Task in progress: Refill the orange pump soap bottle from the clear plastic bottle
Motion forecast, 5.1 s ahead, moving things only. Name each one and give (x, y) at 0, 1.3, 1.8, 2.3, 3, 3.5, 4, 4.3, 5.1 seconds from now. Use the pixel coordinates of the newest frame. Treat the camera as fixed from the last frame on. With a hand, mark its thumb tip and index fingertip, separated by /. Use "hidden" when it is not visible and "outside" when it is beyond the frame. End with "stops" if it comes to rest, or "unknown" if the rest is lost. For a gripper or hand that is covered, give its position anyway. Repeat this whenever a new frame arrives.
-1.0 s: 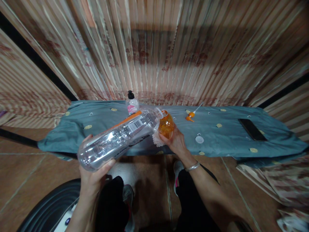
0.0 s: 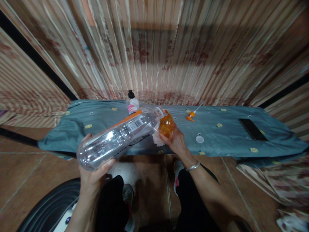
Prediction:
large clear plastic bottle with orange label: (119, 137) (119, 137) (119, 137) (127, 133) (136, 128) (135, 128) (135, 127) stops

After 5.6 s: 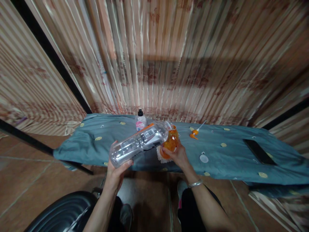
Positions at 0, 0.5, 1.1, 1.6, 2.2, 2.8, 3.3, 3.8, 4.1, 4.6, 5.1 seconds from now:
left hand: (131, 159)/(118, 142) (130, 163)/(114, 143) (136, 167)/(113, 144) (137, 169)/(111, 145) (137, 170)/(114, 146) (137, 169)/(114, 147) (136, 167)/(114, 146) stops

